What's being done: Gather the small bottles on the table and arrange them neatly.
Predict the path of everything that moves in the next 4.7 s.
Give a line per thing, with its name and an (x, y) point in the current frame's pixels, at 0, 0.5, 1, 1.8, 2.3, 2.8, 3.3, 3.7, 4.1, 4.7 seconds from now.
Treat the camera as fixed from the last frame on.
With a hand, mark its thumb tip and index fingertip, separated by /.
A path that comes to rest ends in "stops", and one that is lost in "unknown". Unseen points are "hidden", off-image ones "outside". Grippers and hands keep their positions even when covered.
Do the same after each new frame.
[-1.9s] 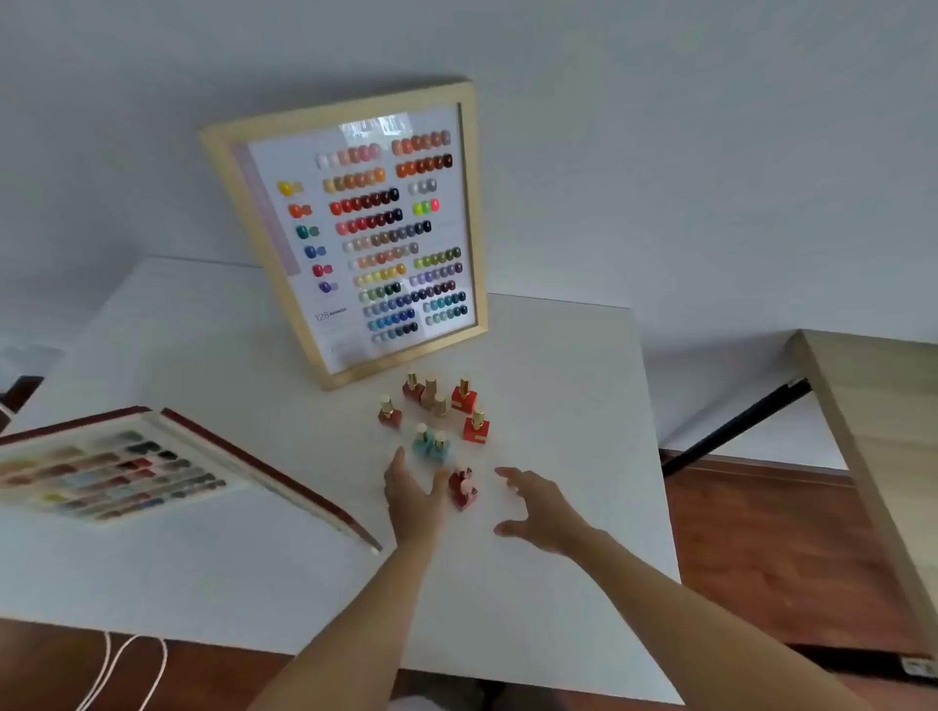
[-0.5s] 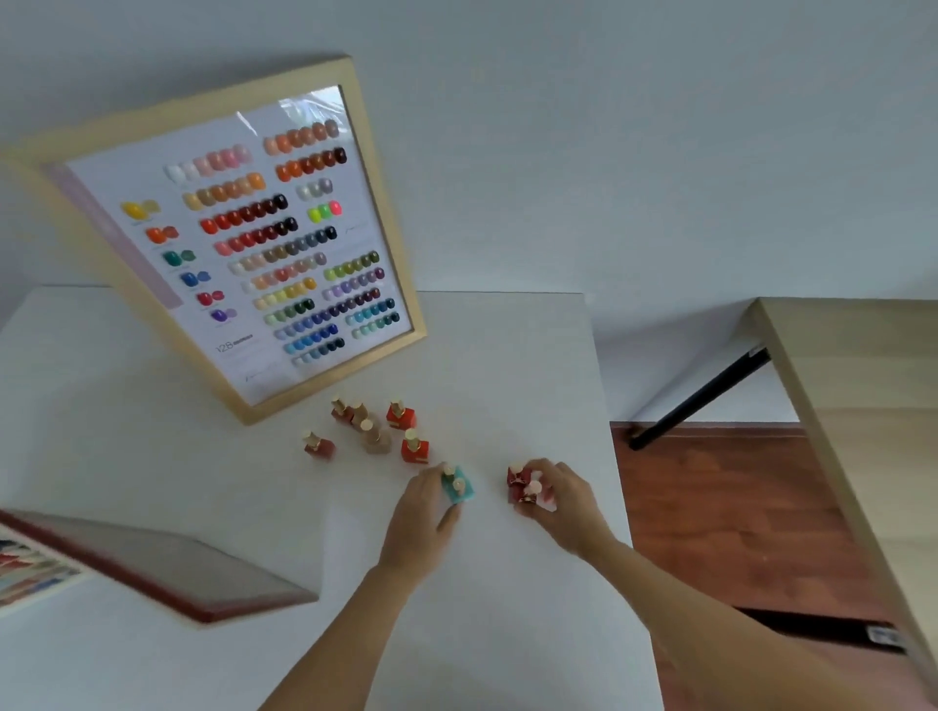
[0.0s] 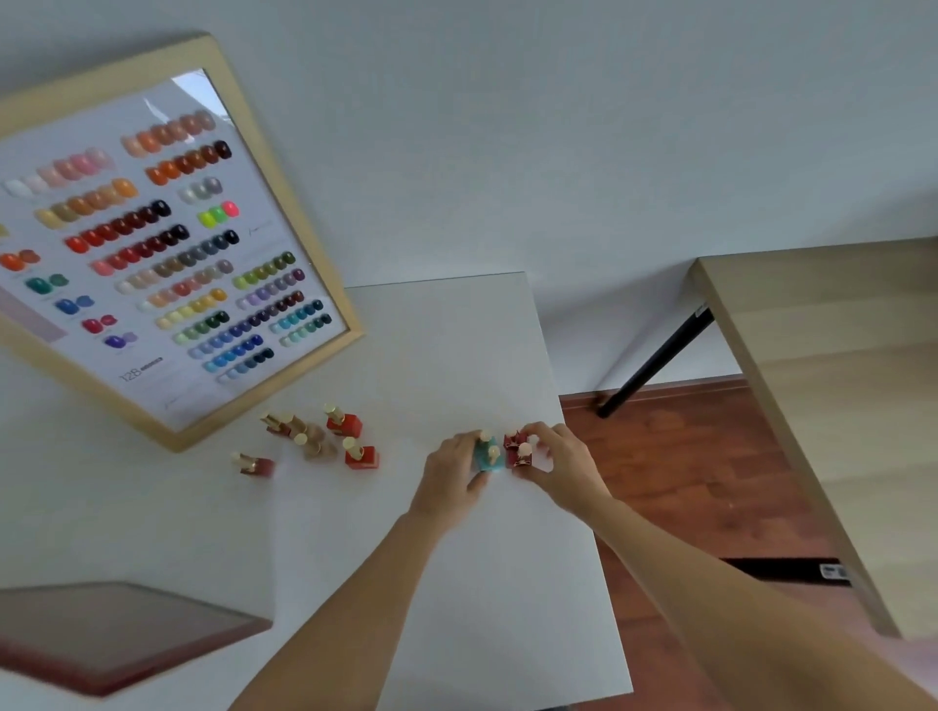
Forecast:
pair of beige nail polish bottles: (311, 440) (311, 440) (311, 440) (308, 436) (372, 410) (476, 411) stops
pair of bright red nail polish bottles: (352, 440) (352, 440) (352, 440) (348, 442) (433, 404) (505, 413) stops
left hand: (485, 470)/(482, 433) (447, 469)/(444, 417) (318, 443)/(274, 405) (303, 433)/(302, 429) (362, 407)/(363, 405) (467, 397)/(467, 399) (486, 408)/(480, 390) (441, 411)/(436, 373) (278, 444)/(249, 417) (237, 469)/(225, 448)
right hand: (512, 469)/(520, 435) (549, 465)/(524, 400) (362, 475)/(355, 398) (328, 423)/(330, 418) (432, 386)/(425, 383) (508, 401)/(500, 393) (508, 414)/(500, 385) (522, 406)/(482, 355) (380, 406)/(353, 373) (279, 426)/(246, 408)

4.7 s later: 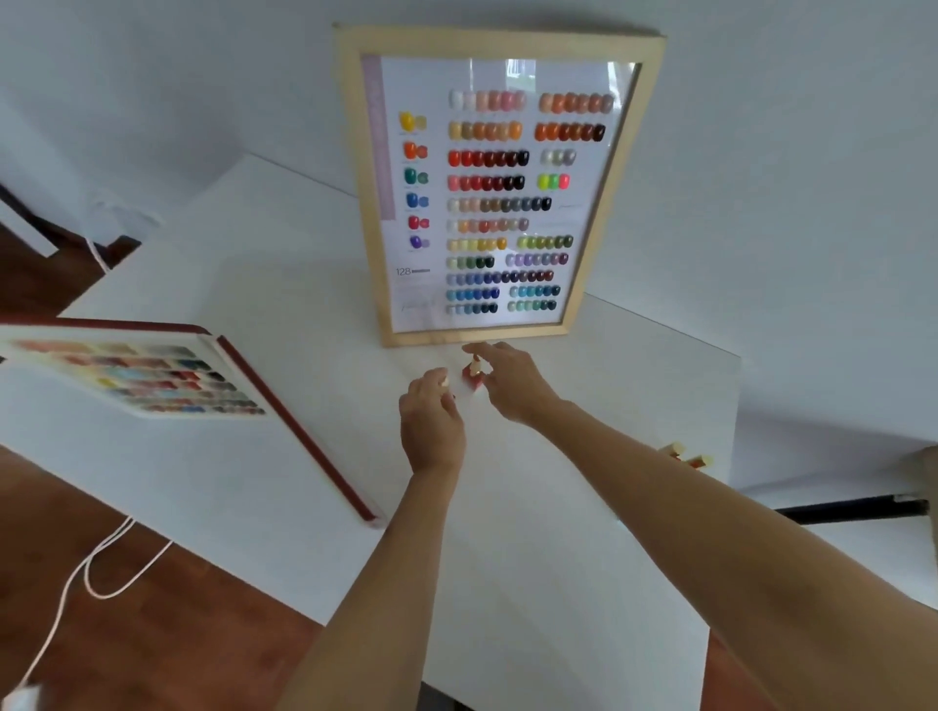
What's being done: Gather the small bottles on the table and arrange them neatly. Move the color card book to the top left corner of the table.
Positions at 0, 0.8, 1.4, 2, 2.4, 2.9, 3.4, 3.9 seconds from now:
dusty rose nail polish bottle: (446, 388) (505, 459) (604, 543) (623, 544) stops
dusty rose nail polish bottle: (473, 374) (547, 453) (659, 564) (666, 567) (664, 566) stops
red-covered color card book: (227, 378) (227, 378) (227, 378) (227, 378) (227, 378) (227, 378) (221, 400) (211, 342)
left hand: (443, 392)/(442, 370) (508, 452)/(511, 450) (627, 556)/(630, 549) (657, 561)/(654, 525) (582, 496)/(582, 453) (221, 427)/(215, 375) (55, 350)/(58, 300) (52, 299)/(42, 286)
right hand: (485, 375)/(467, 346) (573, 450)/(566, 441) (689, 571)/(677, 559) (686, 579)/(696, 547) (663, 518)/(667, 489) (394, 455)/(401, 423) (295, 456)/(307, 433) (284, 368)/(295, 364)

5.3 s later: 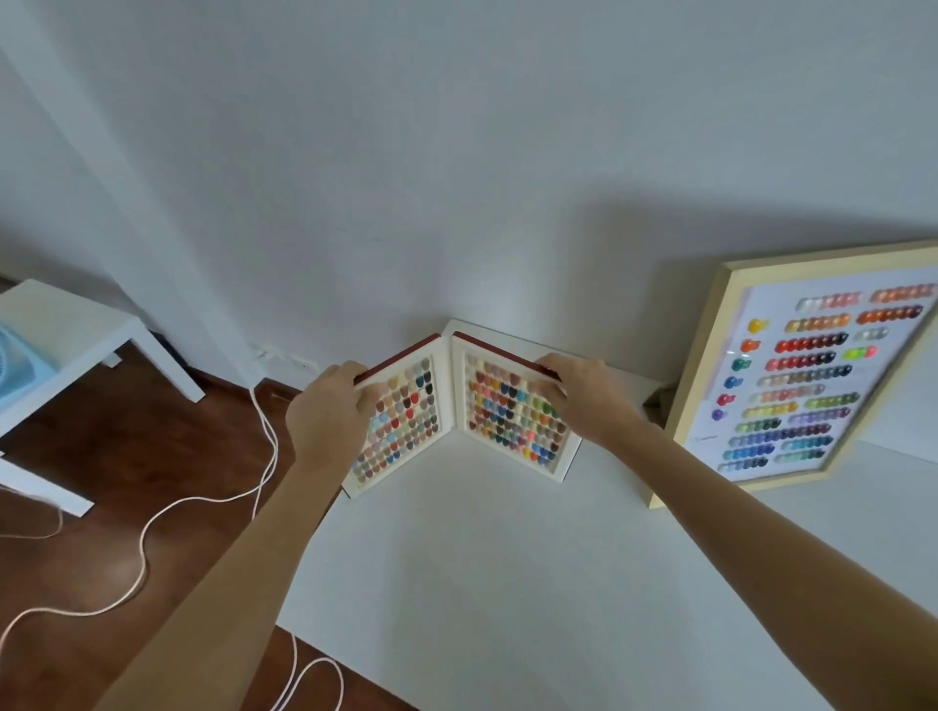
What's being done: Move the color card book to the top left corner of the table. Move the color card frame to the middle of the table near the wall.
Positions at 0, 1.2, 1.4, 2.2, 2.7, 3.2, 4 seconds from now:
red-covered color card book: (450, 386) (473, 390) stops
wooden color card frame: (799, 377) (805, 378) (779, 372) (762, 369) (780, 366) (787, 346) (793, 349)
left hand: (375, 380)/(360, 373) (762, 432)/(721, 372) (732, 417)/(695, 360) (706, 396)/(688, 354) (703, 356)/(699, 313) (705, 336)/(701, 296) (709, 343)/(702, 298)
right hand: (535, 379)/(533, 367) (937, 460)/(924, 440) (935, 446)/(928, 434) (893, 393)/(889, 392) (920, 413)/(921, 415) (919, 395)/(919, 395) (917, 401)/(925, 392)

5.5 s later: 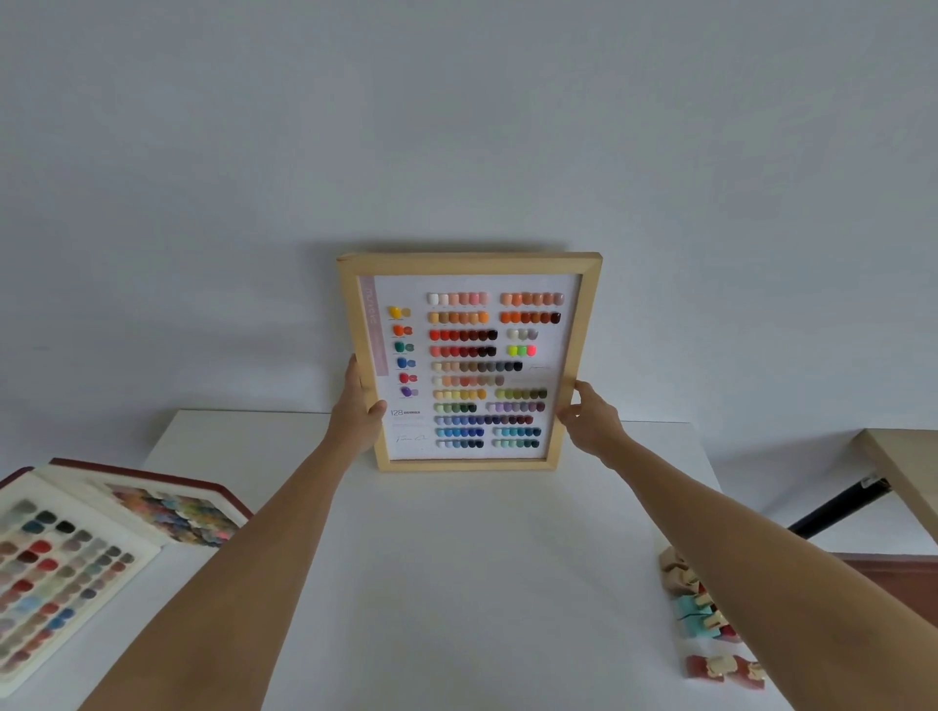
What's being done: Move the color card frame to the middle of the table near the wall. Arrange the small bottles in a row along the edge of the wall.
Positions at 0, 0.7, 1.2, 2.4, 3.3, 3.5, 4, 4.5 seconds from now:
pair of beige nail polish bottles: (677, 570) (677, 570) (677, 570) (697, 565) (690, 553) (687, 540) (673, 452) (679, 414)
pair of bright red nail polish bottles: (714, 572) (714, 572) (714, 572) (727, 569) (727, 561) (726, 548) (712, 454) (699, 420)
left hand: (386, 403)/(363, 353) (408, 376)/(383, 332) (583, 479)/(579, 432) (711, 571)/(702, 535) (701, 560)/(691, 531) (695, 544)/(688, 519) (673, 453)/(670, 436) (682, 418)/(676, 401)
right hand: (560, 403)/(572, 381) (618, 424)/(623, 408) (774, 531)/(760, 522) (725, 573)/(712, 544) (722, 543)/(710, 537) (725, 529)/(715, 524) (717, 444)/(706, 438) (699, 419)/(694, 401)

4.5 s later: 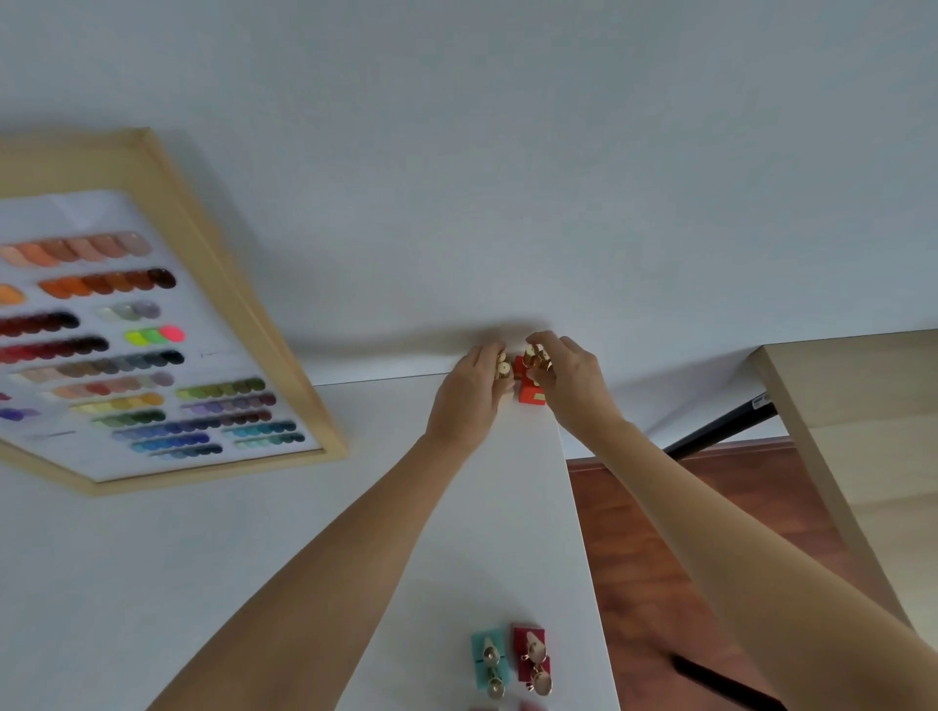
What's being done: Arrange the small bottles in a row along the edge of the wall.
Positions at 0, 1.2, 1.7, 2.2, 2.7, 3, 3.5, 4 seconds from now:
pair of teal nail polish bottles: (490, 661) (490, 661) (490, 661) (490, 661) (488, 648) (470, 592) (456, 463) (453, 403)
pair of dark red nail polish bottles: (532, 657) (532, 657) (532, 657) (532, 657) (527, 641) (516, 581) (496, 455) (486, 400)
left hand: (507, 376)/(502, 351) (501, 386)/(504, 387) (488, 472)/(482, 432) (467, 678)/(476, 604) (490, 677)/(481, 618) (472, 615)/(463, 560) (453, 483)/(446, 441) (450, 424)/(443, 385)
right hand: (536, 371)/(530, 346) (555, 389)/(541, 388) (564, 464)/(562, 438) (564, 672)/(549, 608) (524, 673)/(528, 616) (512, 602)/(515, 558) (493, 469)/(502, 441) (487, 415)/(488, 386)

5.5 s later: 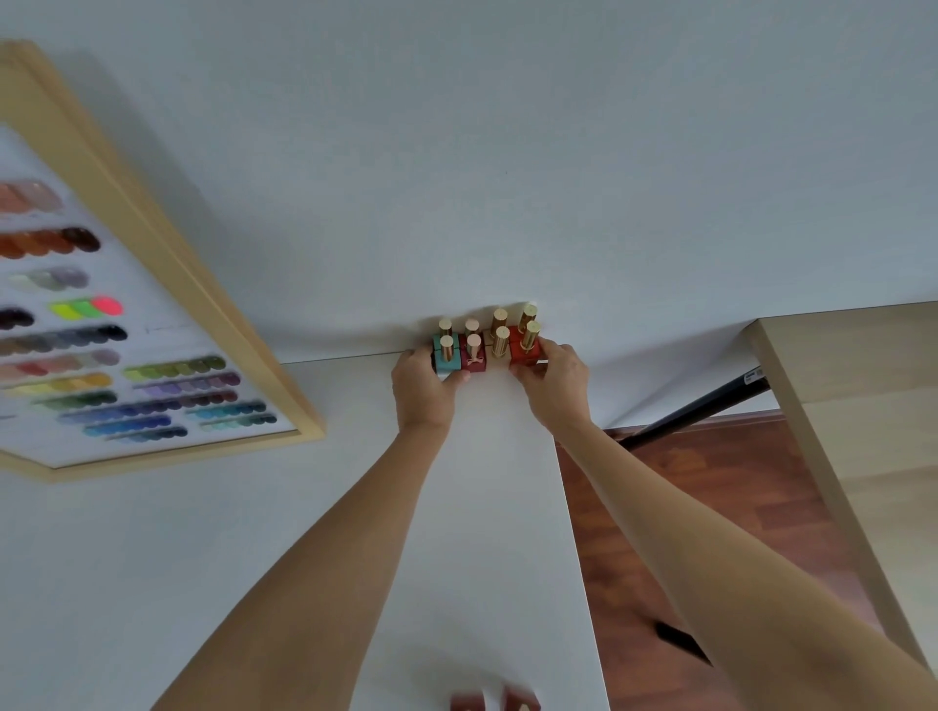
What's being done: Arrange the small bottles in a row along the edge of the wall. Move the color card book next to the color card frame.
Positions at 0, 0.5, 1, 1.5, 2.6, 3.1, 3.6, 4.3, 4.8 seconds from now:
dusty rose nail polish bottle: (467, 704) (467, 704) outside outside (413, 390) (422, 356) (421, 357) (421, 373) (421, 373)
dusty rose nail polish bottle: (520, 699) (520, 699) (520, 701) (493, 693) (415, 371) (418, 337) (419, 338) (411, 389) hidden
left hand: (470, 374)/(447, 356) (421, 551)/(428, 504) outside outside/(490, 666) (425, 405)/(411, 370) (432, 373)/(418, 353) (430, 376)/(422, 364) (387, 470)/(349, 410) (48, 672)/(7, 580)
right hand: (518, 363)/(523, 348) (570, 520)/(543, 491) outside/(524, 692) (515, 701)/(494, 679) (528, 374)/(544, 343) (525, 360)/(525, 346) (530, 366)/(525, 355) (536, 429)/(547, 384) (345, 549)/(361, 502)

